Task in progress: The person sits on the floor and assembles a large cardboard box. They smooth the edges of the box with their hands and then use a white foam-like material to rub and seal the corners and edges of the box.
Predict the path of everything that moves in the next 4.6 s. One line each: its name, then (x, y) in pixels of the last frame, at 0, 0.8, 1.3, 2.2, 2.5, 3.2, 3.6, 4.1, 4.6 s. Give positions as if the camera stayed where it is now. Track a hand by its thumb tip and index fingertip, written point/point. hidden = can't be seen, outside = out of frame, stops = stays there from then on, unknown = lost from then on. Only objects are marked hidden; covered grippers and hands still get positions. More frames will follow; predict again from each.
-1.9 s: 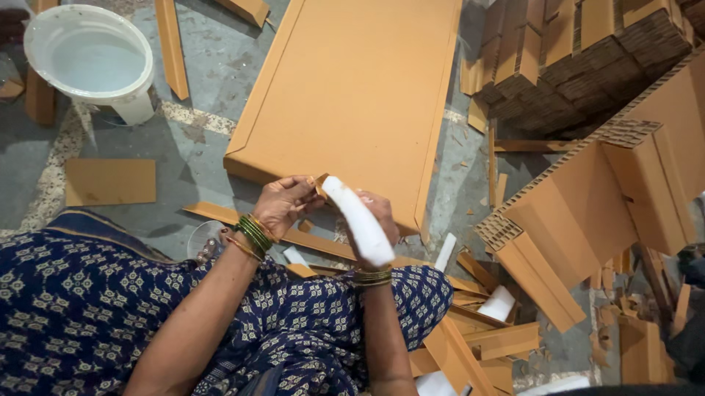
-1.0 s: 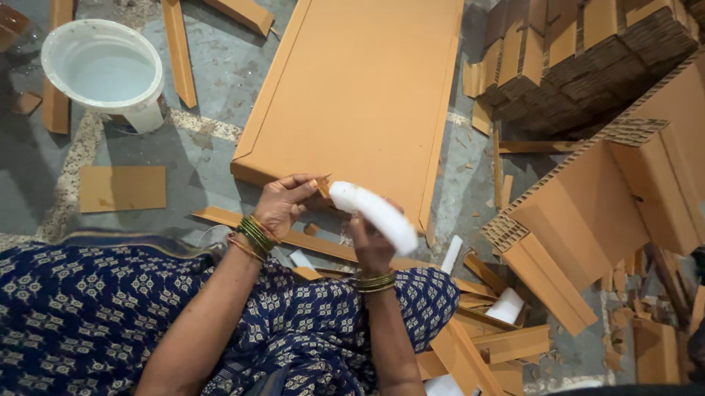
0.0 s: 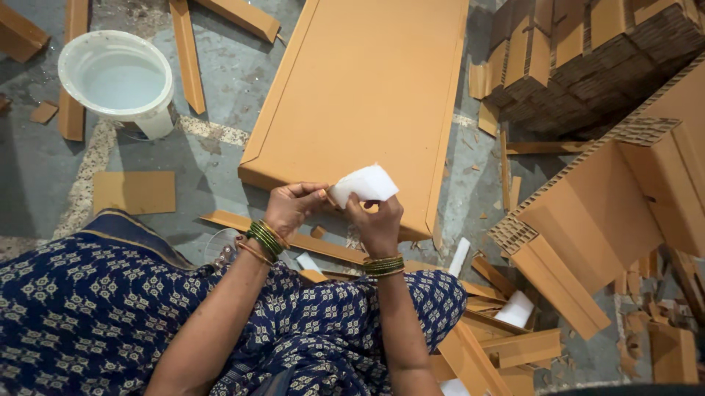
white foam strip: (365, 184) (392, 178) (363, 178) (351, 213) (354, 219) (372, 172) (368, 175) (347, 179) (366, 179)
left hand: (323, 192)/(328, 187) (314, 181)/(320, 177) (318, 191)/(322, 184) (312, 181)/(317, 180) (311, 179)/(317, 179) (320, 191)/(324, 180) stops
right hand: (351, 195)/(364, 177) (374, 192)/(386, 175) (350, 195)/(361, 181) (343, 205)/(358, 191) (345, 211)/(357, 195) (355, 190)/(364, 177) (354, 191)/(362, 178) (345, 193)/(358, 174) (354, 194)/(367, 176)

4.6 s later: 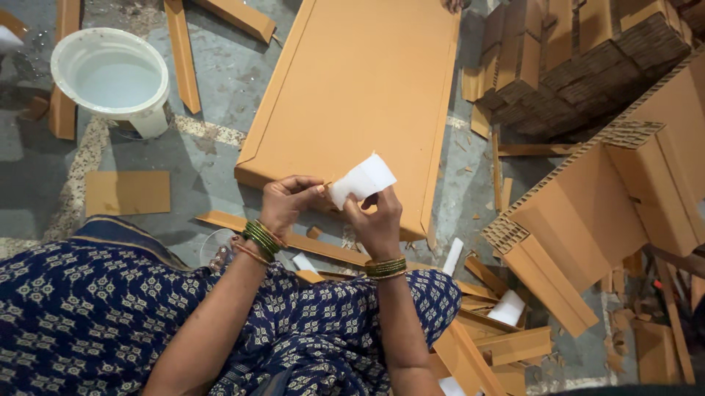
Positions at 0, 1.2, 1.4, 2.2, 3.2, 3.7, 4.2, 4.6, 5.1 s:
white foam strip: (362, 180) (389, 197) (390, 198) (394, 200) (423, 214) (429, 217) (321, 85) (211, 112) (175, 150)
small folded cardboard corner piece: (327, 189) (319, 204) (319, 205) (319, 206) (310, 211) (316, 207) (315, 206) (321, 205) (328, 205)
left hand: (319, 189)/(321, 182) (315, 197)/(313, 192) (314, 196)/(313, 192) (315, 198)/(313, 193) (307, 208)/(308, 208) (305, 208)/(311, 212) (310, 205)/(313, 210) (314, 203)/(318, 209) (324, 204)/(324, 201)
right hand: (350, 195)/(363, 177) (390, 203)/(384, 197) (390, 202)/(384, 197) (398, 207)/(383, 199) (427, 219)/(418, 203) (431, 222)/(420, 206) (321, 96)/(311, 97) (213, 119)/(211, 123) (176, 153)/(181, 156)

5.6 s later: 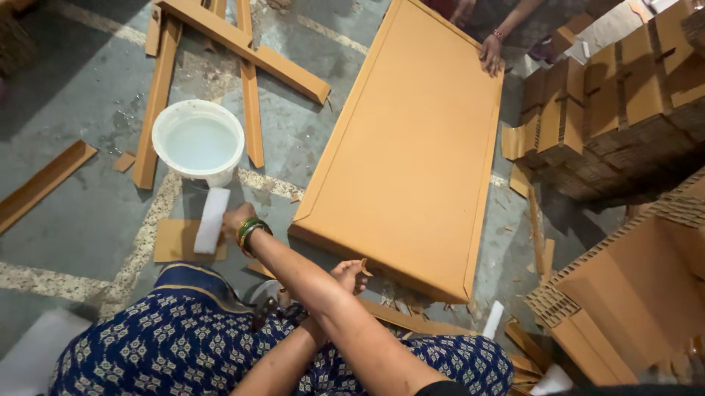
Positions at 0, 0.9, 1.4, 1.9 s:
white foam strip: (211, 220) (203, 243) stops
small folded cardboard corner piece: (365, 267) (351, 246) (379, 278) (390, 285)
left hand: (358, 263)/(361, 265) (342, 248)/(343, 246) (367, 275)/(377, 271) (378, 283)/(390, 273)
right hand: (227, 218)/(229, 220) (384, 250)/(388, 223) (382, 298)/(392, 262) (386, 301)/(393, 269)

